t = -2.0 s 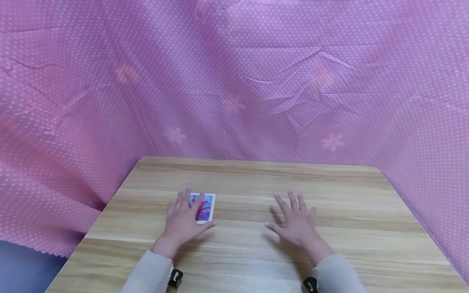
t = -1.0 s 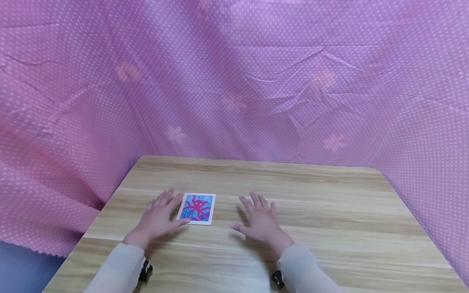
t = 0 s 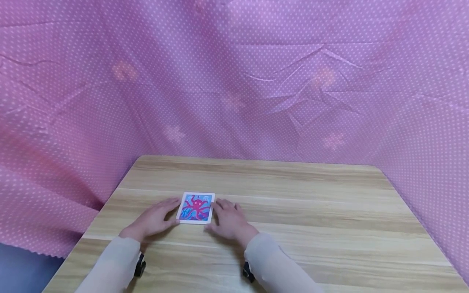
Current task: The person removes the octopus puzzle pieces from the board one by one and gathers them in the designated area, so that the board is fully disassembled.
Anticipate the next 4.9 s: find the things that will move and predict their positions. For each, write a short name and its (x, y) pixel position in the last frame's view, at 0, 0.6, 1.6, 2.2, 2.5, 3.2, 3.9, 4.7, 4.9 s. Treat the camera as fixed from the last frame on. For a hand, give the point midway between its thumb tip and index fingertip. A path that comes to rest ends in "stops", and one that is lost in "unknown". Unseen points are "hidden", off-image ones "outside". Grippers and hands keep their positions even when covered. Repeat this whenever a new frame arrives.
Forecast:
white square puzzle board: (196, 208) (201, 210) (228, 217) (243, 220) (251, 223) (258, 227) stops
light blue corner puzzle piece with tentacle tip: (189, 199) (193, 200) (219, 208) (234, 210) (242, 213) (250, 216) stops
blue edge puzzle piece with octopus head top: (198, 199) (202, 200) (229, 207) (244, 211) (252, 213) (259, 217) stops
light blue corner puzzle piece with pink curl: (207, 199) (212, 201) (239, 208) (254, 211) (261, 214) (269, 217) (269, 220) hidden hidden
blue edge puzzle piece with pink stripe: (187, 207) (191, 209) (219, 216) (234, 219) (241, 222) (249, 226) stops
pink octopus body puzzle piece: (196, 207) (201, 209) (228, 217) (243, 220) (251, 222) (259, 227) stops
blue edge puzzle piece with pink tentacles: (205, 208) (210, 210) (238, 216) (253, 221) (261, 223) (269, 227) (269, 230) hidden hidden
left hand: (177, 209) (183, 213) (210, 222) (225, 225) (232, 227) (240, 232) (240, 233) stops
right hand: (205, 214) (211, 216) (239, 223) (254, 227) (262, 230) (270, 235) (271, 236) (255, 217) (248, 214)

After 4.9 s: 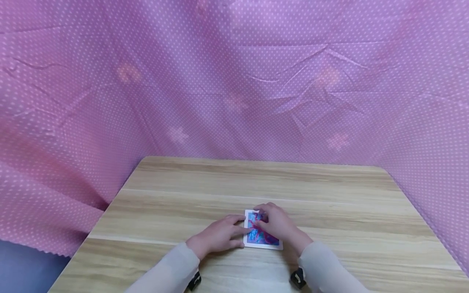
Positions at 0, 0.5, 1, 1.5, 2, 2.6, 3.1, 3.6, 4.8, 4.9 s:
light blue corner puzzle piece with tentacle tip: (253, 217) (253, 217) (253, 217) (253, 221) (253, 220) (255, 216) (274, 212) (287, 217) (290, 223) (290, 223)
right hand: (251, 216) (246, 217) (246, 221) (246, 222) (246, 221) (251, 215) (271, 208) (284, 214) (278, 214) (273, 214)

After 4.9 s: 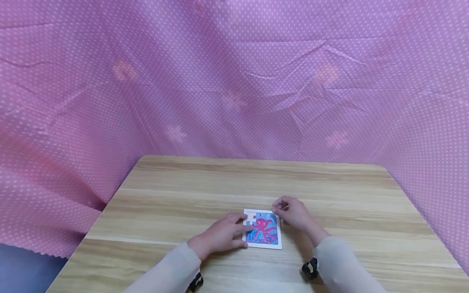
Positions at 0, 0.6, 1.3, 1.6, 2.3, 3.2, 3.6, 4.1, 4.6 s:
blue edge puzzle piece with octopus head top: (262, 217) (262, 217) (263, 215) (262, 215) (264, 214) (296, 216) (303, 219) (302, 220) (305, 221)
right hand: (270, 209) (254, 218) (253, 219) (256, 215) (262, 210) (294, 211) (299, 215) (299, 215) (295, 210)

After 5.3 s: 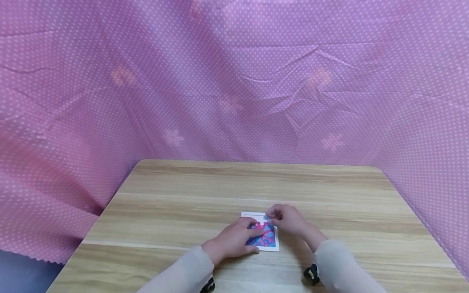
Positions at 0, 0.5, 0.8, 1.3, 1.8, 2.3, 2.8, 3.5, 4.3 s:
light blue corner puzzle piece with pink curl: (268, 221) (268, 221) (271, 219) (269, 217) (279, 216) (301, 215) (313, 222) (314, 222) hidden
right hand: (266, 219) (262, 224) (262, 224) (266, 217) (275, 213) (297, 213) (309, 219) (311, 217) (286, 212)

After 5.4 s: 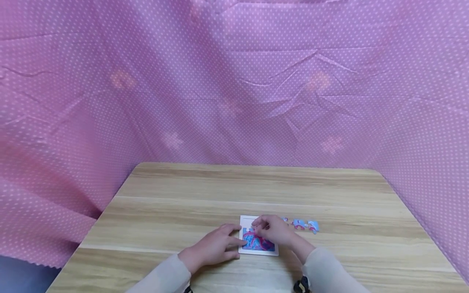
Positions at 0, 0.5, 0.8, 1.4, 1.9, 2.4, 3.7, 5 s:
blue edge puzzle piece with pink stripe: (248, 234) (248, 234) (249, 233) (255, 229) (277, 230) (284, 235) hidden (284, 237)
pink octopus body puzzle piece: (259, 232) (259, 232) (259, 232) (259, 232) (259, 232) (259, 232) (257, 233) (274, 226)
right hand: (250, 229) (248, 231) (249, 230) (256, 225) (277, 226) (285, 233) (257, 228) (273, 221)

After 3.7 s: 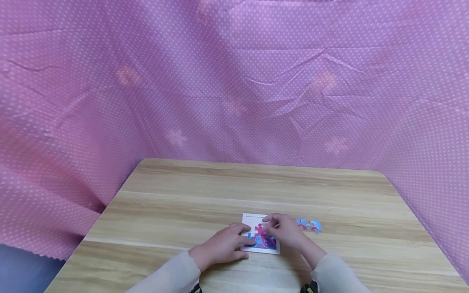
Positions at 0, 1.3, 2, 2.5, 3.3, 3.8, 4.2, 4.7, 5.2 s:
pink octopus body puzzle piece: (260, 231) (277, 225) (300, 234) (301, 232) hidden hidden hidden hidden (301, 235)
blue edge puzzle piece with pink tentacles: (270, 236) (270, 236) (270, 236) (270, 236) (270, 236) (269, 229) (268, 233) (270, 230) (285, 227)
right hand: (260, 226) (276, 219) (301, 231) (301, 227) (271, 221) (269, 226) (267, 226) (270, 227) (283, 223)

